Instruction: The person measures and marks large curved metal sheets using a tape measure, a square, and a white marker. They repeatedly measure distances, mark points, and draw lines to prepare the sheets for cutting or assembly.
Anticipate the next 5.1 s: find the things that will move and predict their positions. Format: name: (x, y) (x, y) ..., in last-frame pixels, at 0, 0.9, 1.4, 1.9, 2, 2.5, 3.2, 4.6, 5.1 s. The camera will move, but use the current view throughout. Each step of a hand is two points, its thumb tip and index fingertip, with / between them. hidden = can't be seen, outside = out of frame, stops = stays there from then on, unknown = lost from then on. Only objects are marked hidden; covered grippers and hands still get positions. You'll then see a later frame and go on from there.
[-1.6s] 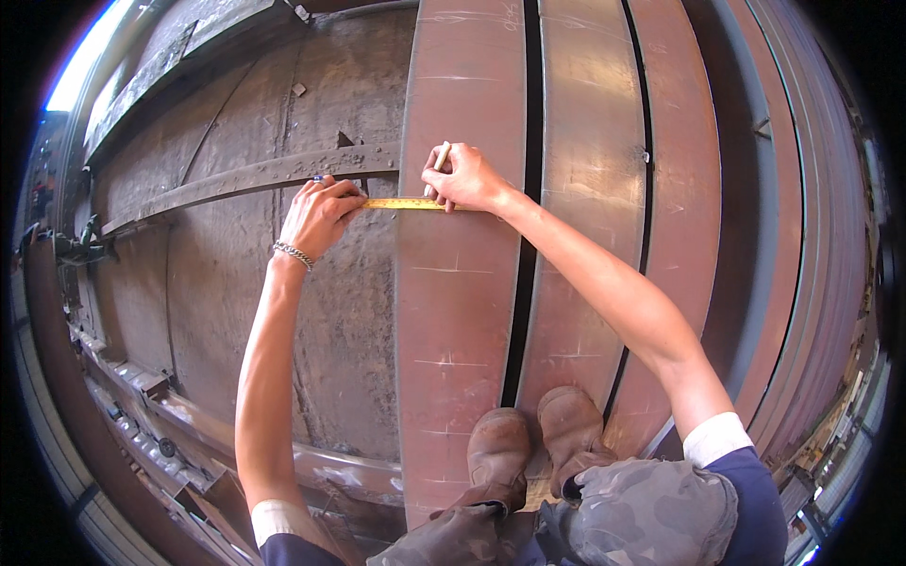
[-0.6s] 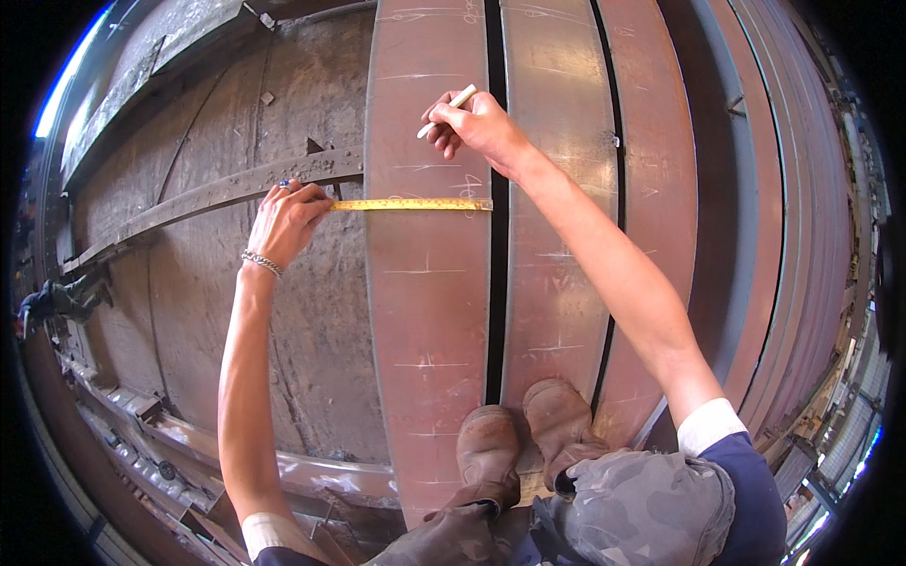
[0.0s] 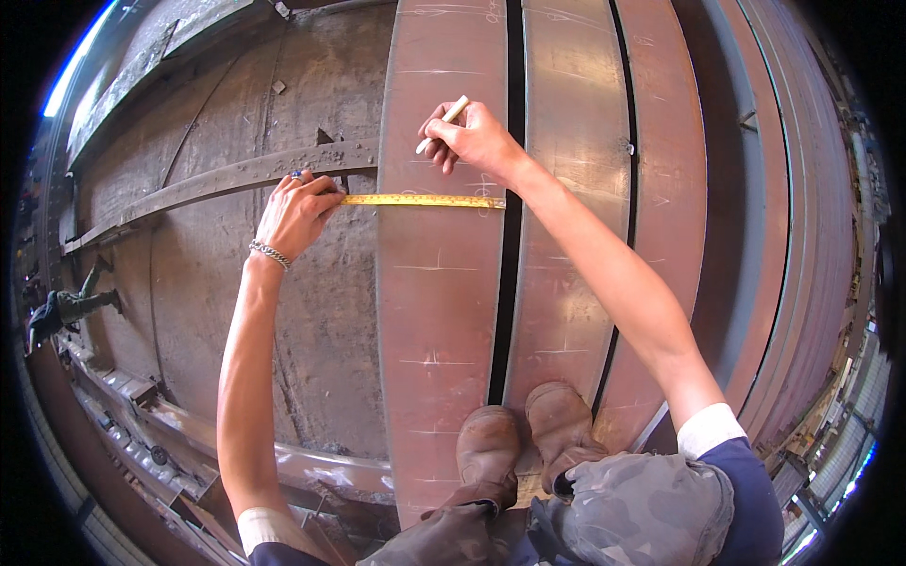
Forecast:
yellow tape measure: (355, 200) (354, 200) (351, 200) (351, 200) (352, 199) (356, 195) (355, 177) (355, 171) (367, 181)
white marker stick: (443, 123) (435, 136) (408, 162) (403, 163) (407, 151) (483, 95) (511, 100) (443, 125) (540, 111)
left hand: (332, 207)/(338, 198) (332, 208)/(337, 199) (335, 208)/(340, 200) (335, 208)/(340, 199) (335, 208)/(340, 200) (335, 203)/(340, 195) (335, 183)/(339, 174) (337, 179)/(340, 168) (347, 189)/(350, 178)
right hand: (425, 124)/(423, 139) (415, 142)/(418, 154) (391, 177)/(401, 185) (391, 181)/(401, 183) (393, 160)/(404, 163) (464, 93)/(462, 102) (492, 96)/(490, 105) (437, 123)/(445, 123) (519, 109)/(522, 116)

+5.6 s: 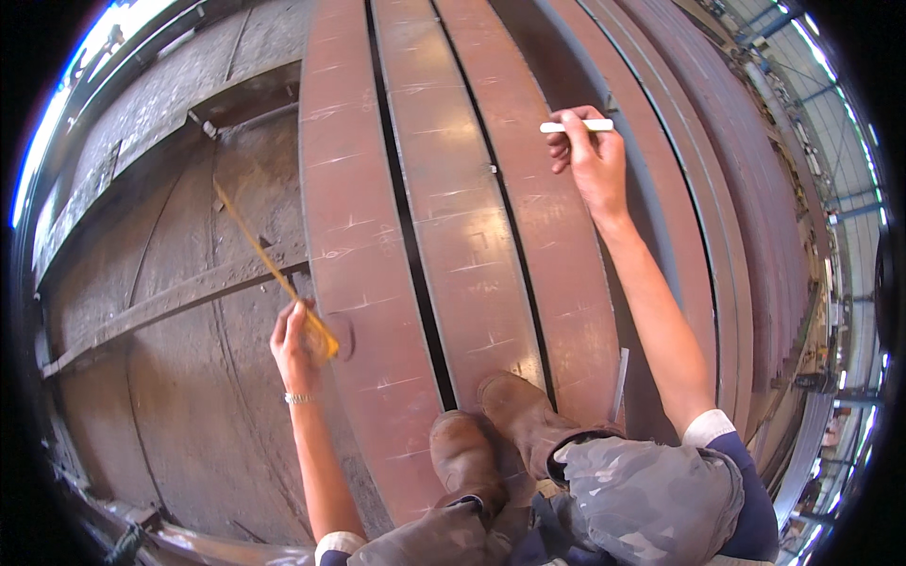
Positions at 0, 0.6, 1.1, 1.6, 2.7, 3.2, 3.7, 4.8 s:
yellow tape measure: (317, 335) (359, 349) (300, 360) (218, 342) (362, 216) (376, 222) stops
white marker stick: (576, 126) (728, 216) (698, 191) (602, 118) (650, 170) (629, 204) (608, 205) (603, 202)
left hand: (297, 309)/(304, 302) (345, 320)/(351, 314) (284, 323)/(288, 321) (203, 275)/(207, 281) (371, 222)/(357, 214) (382, 228)/(380, 221) stops
right hand: (568, 112)/(552, 124) (738, 204)/(709, 209) (690, 184)/(681, 189) (595, 111)/(582, 115) (650, 162)/(637, 163) (625, 197)/(613, 199) (602, 198)/(592, 203) (597, 196)/(586, 200)

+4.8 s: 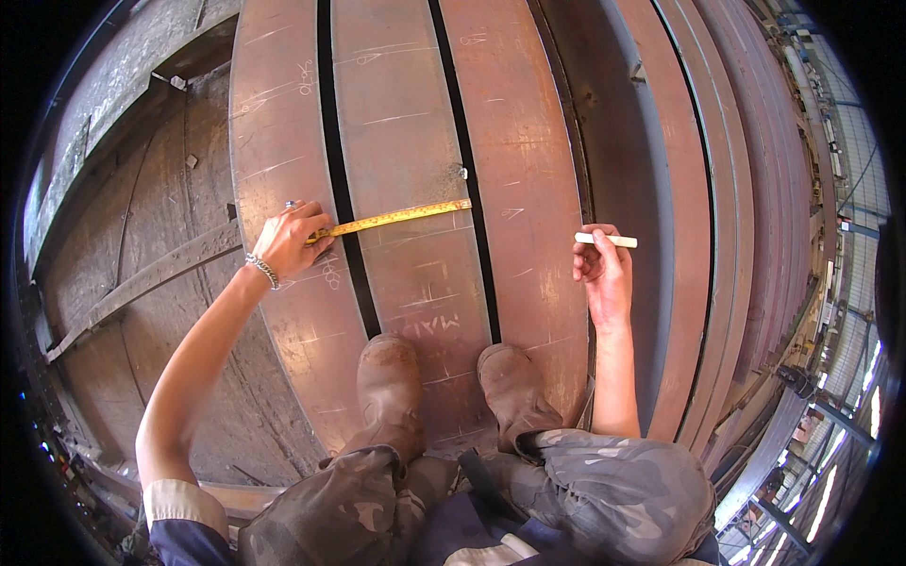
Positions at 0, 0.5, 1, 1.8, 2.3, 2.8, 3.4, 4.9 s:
yellow tape measure: (330, 233) (329, 232) (327, 233) (325, 233) (326, 233) (327, 234) (395, 232) (273, 190)
white marker stick: (606, 239) (490, 183) (428, 183) (421, 182) (422, 161) (501, 130) (670, 187) (659, 205)
left hand: (329, 238)/(323, 231) (327, 239)/(322, 232) (327, 240)/(326, 232) (327, 239)/(326, 231) (328, 238)/(325, 232) (327, 240)/(324, 232) (391, 238)/(386, 228) (280, 188)/(269, 171)
right hand: (599, 230)/(585, 231) (468, 183)/(469, 196) (413, 192)/(421, 199) (411, 196)/(418, 202) (409, 162)/(418, 161) (481, 124)/(478, 131) (664, 173)/(653, 170) (656, 192)/(642, 191)

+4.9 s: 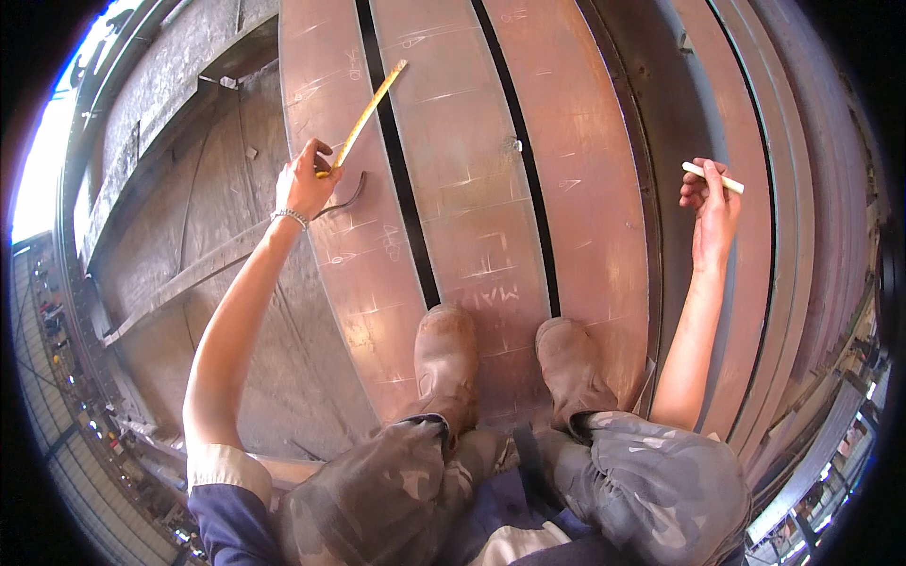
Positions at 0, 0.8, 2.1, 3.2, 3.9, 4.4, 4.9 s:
yellow tape measure: (331, 170) (346, 187) (347, 228) stops
white marker stick: (713, 177) (712, 180) hidden (764, 366) hidden hidden outside
metal L-shaped square: (644, 385) hidden (641, 382) (848, 337) hidden hidden (785, 135)
left hand: (339, 169)/(327, 154) (345, 197)/(344, 177) (371, 153)/(366, 126) (774, 262)/(776, 222) unknown
right hand: (710, 163)/(696, 162) (716, 158)/(694, 169) (630, 395)/(634, 402) (759, 349)/(751, 355) (867, 329)/(871, 275) unknown

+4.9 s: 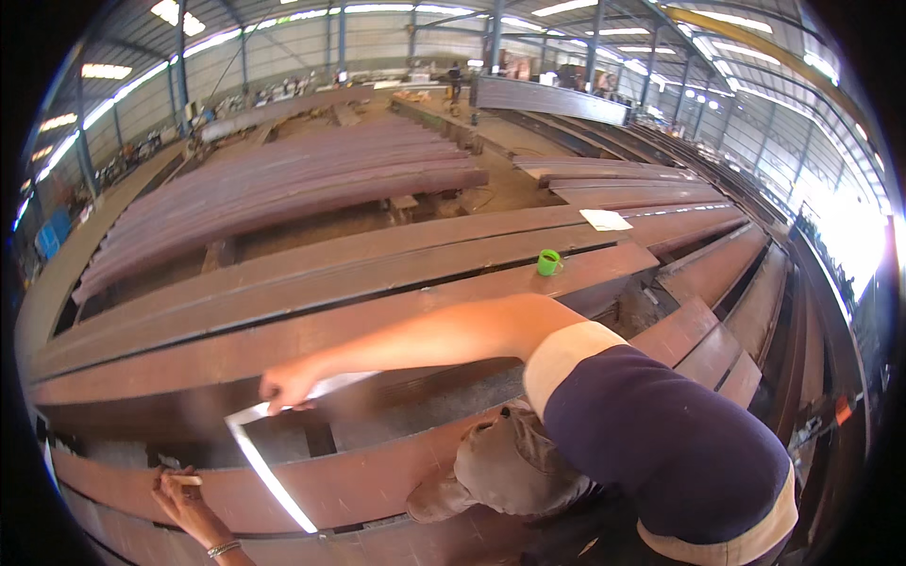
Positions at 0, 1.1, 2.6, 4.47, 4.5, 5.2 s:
white marker stick: (184, 480) (378, 535) (393, 524) (382, 526) (383, 527) (360, 511)
metal L-shaped square: (241, 422) (352, 449) (376, 442) (392, 438) stops
left hand: (163, 475)/(161, 464) (385, 528)/(375, 535) (400, 516)/(394, 526) (374, 530)/(366, 528) (376, 530)/(368, 528) (364, 519)/(358, 520)
right hand: (269, 414)/(275, 410) (384, 439)/(403, 439) (434, 423)/(451, 416) (459, 420)/(462, 413) stops

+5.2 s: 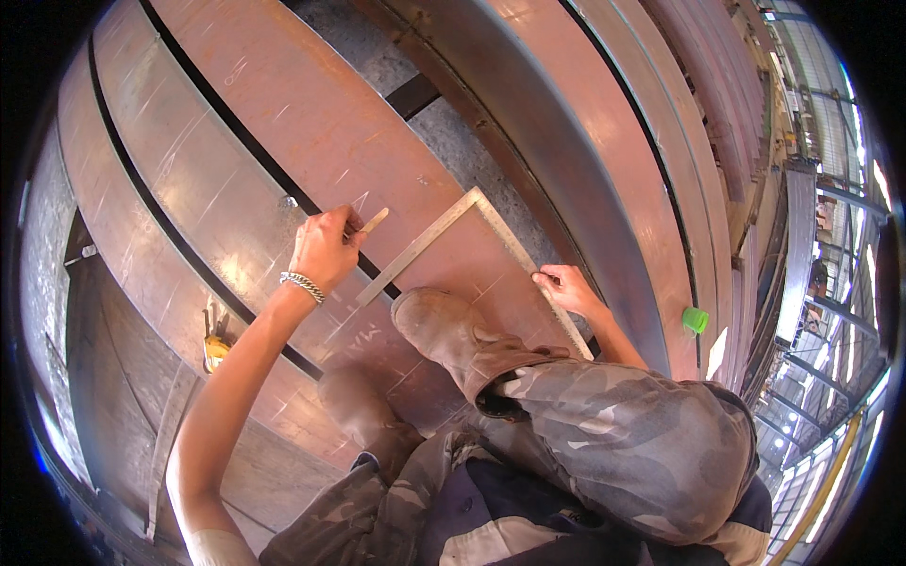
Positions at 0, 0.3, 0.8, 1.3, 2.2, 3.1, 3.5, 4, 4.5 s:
white marker stick: (369, 225) (400, 218) hidden hidden (377, 250) (308, 167) (306, 163) (291, 159) (297, 163)
metal L-shaped square: (474, 195) (474, 194) (471, 196) (471, 197) (469, 196) (428, 132) (524, 51) (423, 135) (440, 145)
left hand: (361, 236)/(354, 230) (391, 231)/(387, 220) (422, 234)/(427, 221) (432, 230)/(431, 228) (366, 260)/(370, 251) (298, 182)/(301, 167) (295, 177)/(298, 164) (285, 170)/(281, 161) (291, 175)/(289, 164)
right hand: (534, 278)/(539, 277) (534, 278)/(539, 278) (533, 276)/(540, 278) (534, 278)/(540, 280) (532, 277)/(540, 280) (509, 218)/(519, 237) (547, 157)/(540, 177) (509, 215)/(513, 234) (512, 236)/(514, 241)

